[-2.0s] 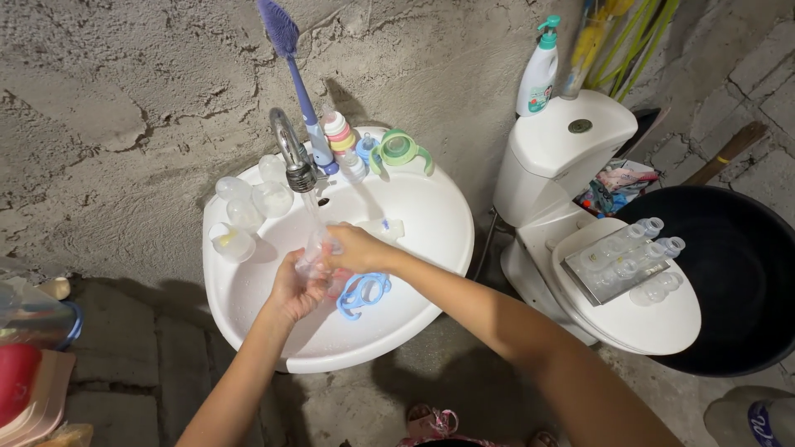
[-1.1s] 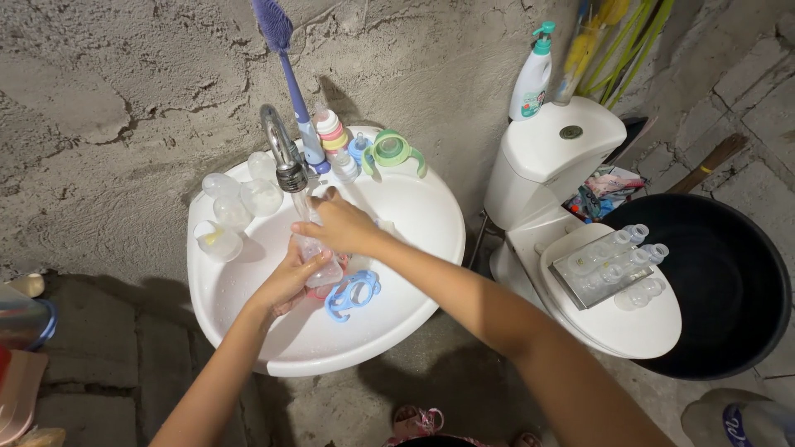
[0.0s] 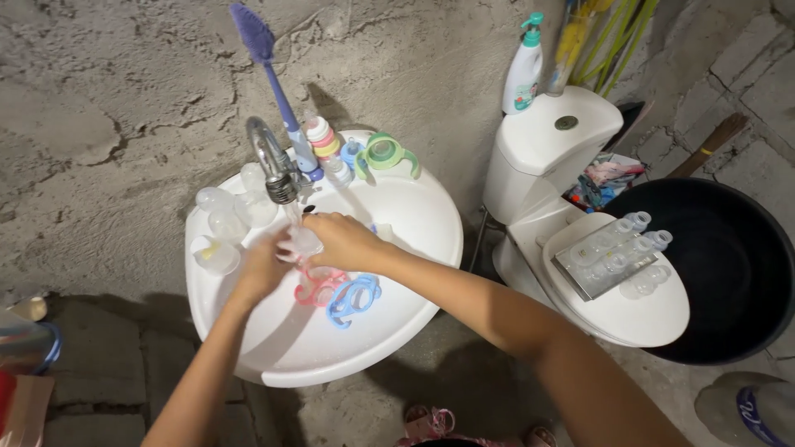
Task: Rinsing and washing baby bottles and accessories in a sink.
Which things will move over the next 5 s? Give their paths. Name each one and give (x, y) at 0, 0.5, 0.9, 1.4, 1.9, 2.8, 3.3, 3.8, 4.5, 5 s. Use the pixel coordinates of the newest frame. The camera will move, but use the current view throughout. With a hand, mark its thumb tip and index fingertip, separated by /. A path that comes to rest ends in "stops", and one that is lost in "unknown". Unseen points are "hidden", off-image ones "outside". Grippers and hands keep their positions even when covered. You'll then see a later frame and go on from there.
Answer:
clear baby bottle with yellow print: (302, 241) (315, 256) (318, 254) (327, 258) (323, 245) (323, 248) (343, 196) (363, 230) (365, 255) (359, 222)
left hand: (296, 265)/(290, 226) (290, 196)/(288, 180) (300, 196)/(296, 184) (302, 206)/(296, 185) (308, 206)/(300, 182) (294, 195)/(309, 179) (304, 227)/(304, 213) (316, 232)/(323, 232) (314, 227)/(332, 229) (372, 245)/(350, 190)
right hand: (314, 260)/(304, 225) (306, 262)/(309, 228) (306, 264)/(307, 224) (351, 238)/(339, 251) (309, 266)/(319, 233) (311, 255)/(313, 219) (348, 193)/(349, 165) (349, 230)/(342, 202) (359, 243)/(350, 221) (382, 220)/(361, 233)

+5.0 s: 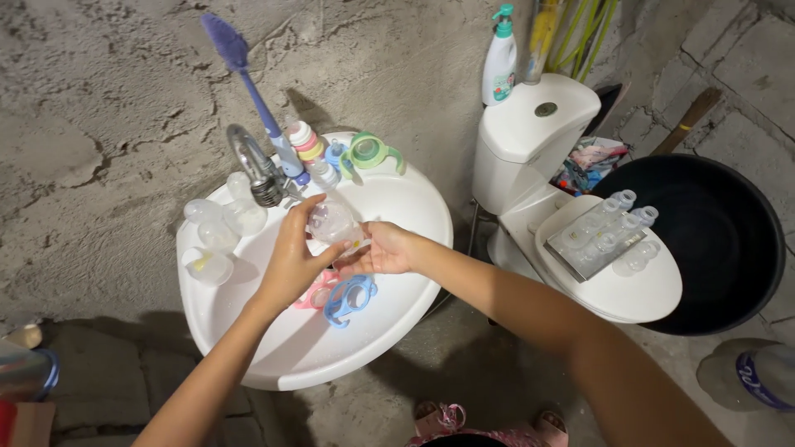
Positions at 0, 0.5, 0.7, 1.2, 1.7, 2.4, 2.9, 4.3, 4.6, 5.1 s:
clear baby bottle with yellow print: (335, 227) (369, 202) (383, 190) (470, 163) (504, 157) (551, 224) (576, 243) hidden (584, 258) (584, 258)
left hand: (347, 248)/(321, 196) (381, 219)/(361, 166) (389, 214)/(379, 151) (475, 186)/(462, 140) (491, 181)/(505, 135) (522, 221)/(515, 221) (563, 250)/(554, 255) (552, 222)/(544, 231) (557, 199)/(546, 207) (416, 204)/(424, 206)
right hand: (360, 224)/(340, 239) (407, 239)/(399, 224) (425, 231)/(414, 218) (472, 213)/(459, 187) (518, 200)/(509, 188) (593, 224)/(568, 224) (584, 257)/(574, 238) (579, 234)/(555, 209) (587, 206)/(564, 193) (479, 213)/(452, 200)

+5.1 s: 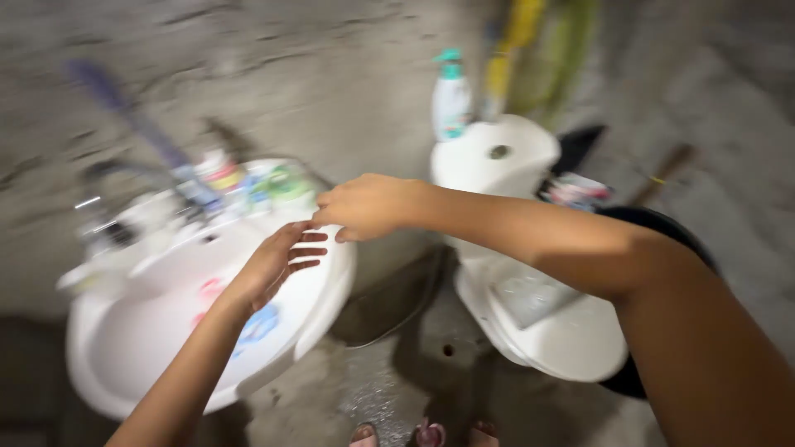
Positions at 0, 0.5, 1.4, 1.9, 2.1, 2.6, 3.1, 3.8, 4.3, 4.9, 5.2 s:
clear baby bottle with blue print: (272, 244) (272, 244) (215, 246) (200, 258) (206, 260) (196, 257) (194, 265) (183, 272) (186, 273) (197, 264) (193, 269)
chrome faucet handle: (193, 216) (200, 192) (207, 190) (153, 211) stops
left hand: (297, 226)/(317, 227) (265, 270)/(265, 249) (234, 258)/(217, 247) (226, 270)/(211, 253) (230, 280)/(221, 261) (211, 272)/(201, 238) (191, 244)/(206, 249) (207, 276)/(230, 280) (216, 277)/(239, 281) (182, 251)/(200, 234) (184, 251)/(194, 249)
right hand: (345, 245)/(320, 228) (218, 206)/(208, 196) (232, 197)/(228, 187) (193, 236)/(200, 221) (200, 279)/(207, 245) (206, 241)/(219, 237) (201, 257)/(194, 253) (192, 289)/(200, 234) (187, 291)/(191, 247) (237, 244)/(221, 257) (227, 241)/(227, 270)

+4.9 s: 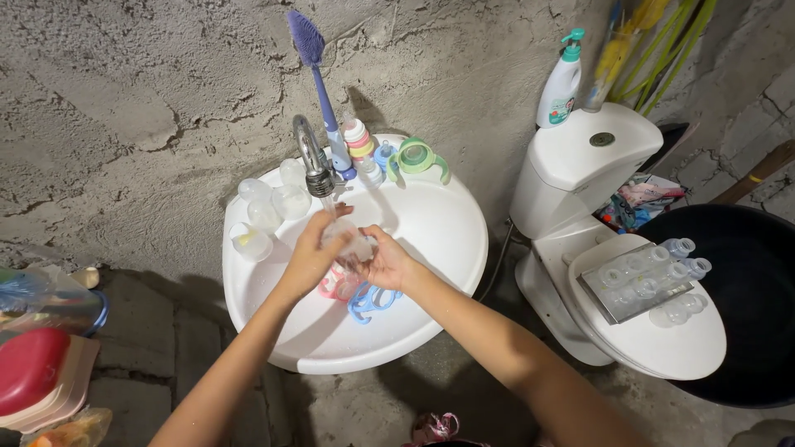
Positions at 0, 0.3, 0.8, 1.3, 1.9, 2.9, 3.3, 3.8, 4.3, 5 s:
clear baby bottle with blue print: (347, 242) (332, 248) (340, 232) (344, 259) (374, 268) (341, 230) (359, 247) (350, 238) (337, 242) (344, 239)
left hand: (338, 228)/(347, 212) (323, 230)/(326, 229) (316, 244)/(337, 251) (315, 233)/(356, 238) (358, 247)/(369, 249) (321, 228)/(345, 236) (359, 246)/(350, 239) (359, 252)/(327, 216) (319, 232)/(332, 233) (347, 255)/(334, 220)
right hand: (364, 226)/(345, 239) (350, 223)/(346, 254) (320, 237)/(337, 203) (322, 234)/(345, 231) (309, 205)/(325, 223) (311, 177)/(303, 161) (319, 175)/(312, 162) (319, 182)/(308, 158) (326, 183)/(311, 158) (325, 180)/(312, 155)

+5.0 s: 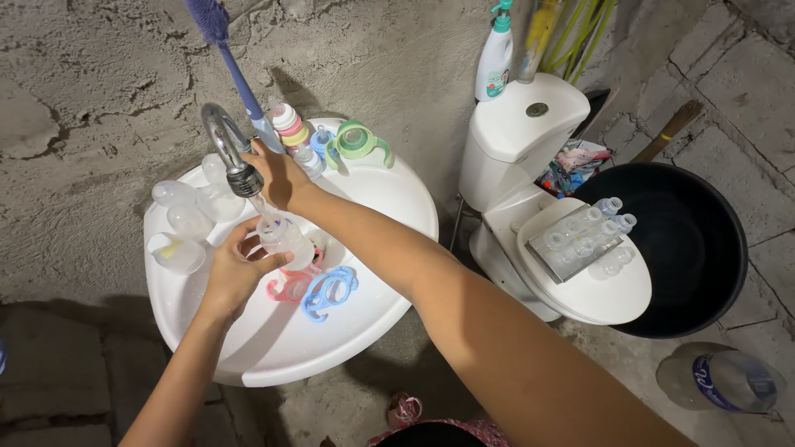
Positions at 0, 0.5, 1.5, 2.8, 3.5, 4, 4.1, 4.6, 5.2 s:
clear baby bottle with blue print: (284, 242) (286, 247) (305, 232) (306, 205) (320, 225) (352, 220) (356, 211) (415, 148) (503, 151)
left hand: (289, 259)/(271, 223) (290, 264)/(273, 227) (288, 269)/(256, 211) (248, 245)/(285, 246) (280, 230)/(304, 240) (358, 237)/(335, 178) (361, 236)/(338, 175) (406, 192)/(383, 110) (478, 184)/(468, 108)
right hand: (256, 179)/(236, 153) (260, 180)/(235, 154) (287, 239)/(281, 204) (298, 203)/(307, 177) (335, 190)/(331, 194) (364, 223)/(355, 221) (372, 207)/(361, 197) (389, 169)/(398, 130) (466, 157)/(468, 135)

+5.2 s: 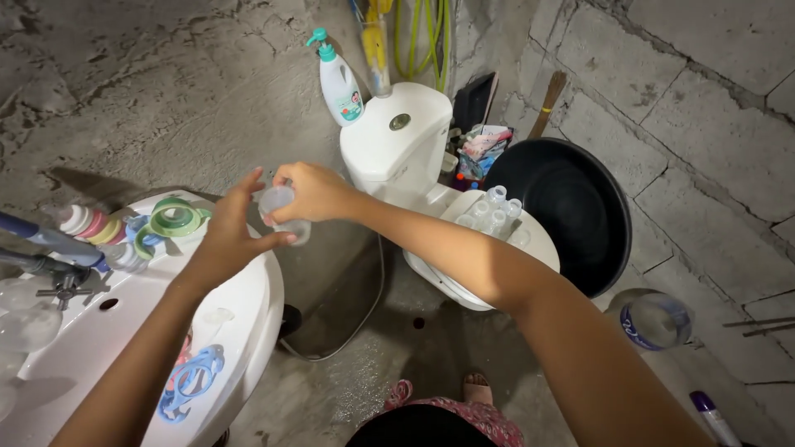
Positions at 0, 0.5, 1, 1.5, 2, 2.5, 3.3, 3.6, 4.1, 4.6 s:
clear baby bottle with blue print: (284, 212) (362, 218) (463, 252) (457, 254) (467, 245) stops
chrome faucet handle: (68, 287) (68, 287) hidden hidden hidden hidden (53, 306) (91, 286) (89, 271) (81, 272)
small clear bottle cap: hidden hidden hidden hidden hidden hidden (177, 337) (160, 359) (181, 314) (211, 326)
left hand: (292, 242)/(255, 171) (365, 225)/(348, 192) (436, 250)/(421, 247) (448, 263)/(435, 248) (452, 249)/(438, 230) (367, 250)/(356, 219) (153, 387)/(148, 363) (176, 378)/(160, 346) (183, 320)/(176, 303) (198, 328)/(202, 329)
right hand: (269, 220)/(280, 191) (387, 235)/(388, 217) (467, 269)/(461, 245) (464, 264)/(456, 251) (463, 237)/(452, 230) (363, 228)/(353, 216) (82, 301)/(61, 294) (114, 288)/(105, 284) (97, 291)/(87, 269) (113, 341)/(114, 338)

